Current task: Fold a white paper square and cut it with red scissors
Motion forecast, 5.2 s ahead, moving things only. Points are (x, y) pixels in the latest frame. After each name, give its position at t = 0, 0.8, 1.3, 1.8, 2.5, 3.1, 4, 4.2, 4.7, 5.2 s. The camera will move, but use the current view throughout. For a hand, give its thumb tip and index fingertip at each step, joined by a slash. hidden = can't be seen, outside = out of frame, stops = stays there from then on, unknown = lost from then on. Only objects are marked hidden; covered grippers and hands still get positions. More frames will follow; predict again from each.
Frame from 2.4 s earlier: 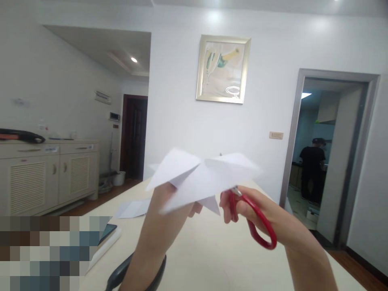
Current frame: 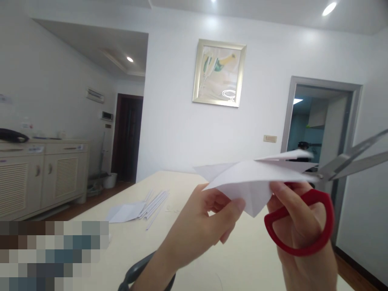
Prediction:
creased white paper square: (255, 178) (189, 133) (212, 147) (219, 168) (240, 194) (229, 170) (218, 148) (224, 155) stops
red-handled scissors: (316, 184) (232, 218) (235, 210) (293, 226) (270, 224) (283, 204) (237, 214) stops
left hand: (240, 198)/(232, 229) (189, 165)/(185, 194) (204, 171)/(202, 195) (206, 186)/(208, 201) (215, 218)/(211, 232) (210, 193)/(209, 213) (213, 174)/(213, 198) (222, 178)/(221, 206) (218, 179)/(221, 213) (220, 180)/(219, 210)
right hand: (269, 177)/(272, 169) (222, 231)/(219, 232) (229, 210)/(219, 229) (267, 244)/(267, 242) (245, 229)/(262, 237) (265, 207)/(274, 231) (238, 237)/(220, 230) (235, 234)/(217, 230) (256, 231)/(221, 238) (268, 229)/(217, 235)

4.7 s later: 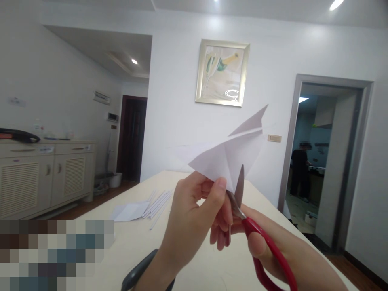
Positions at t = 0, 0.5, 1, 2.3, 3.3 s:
left hand: (223, 179)/(227, 215) (226, 180)/(225, 212) (226, 180)/(227, 221) (223, 180)/(220, 221) (226, 181)/(222, 220)
right hand: (269, 236)/(228, 242) (283, 234)/(224, 239) (299, 236)/(225, 242) (229, 230)/(220, 237) (229, 228)/(218, 236)

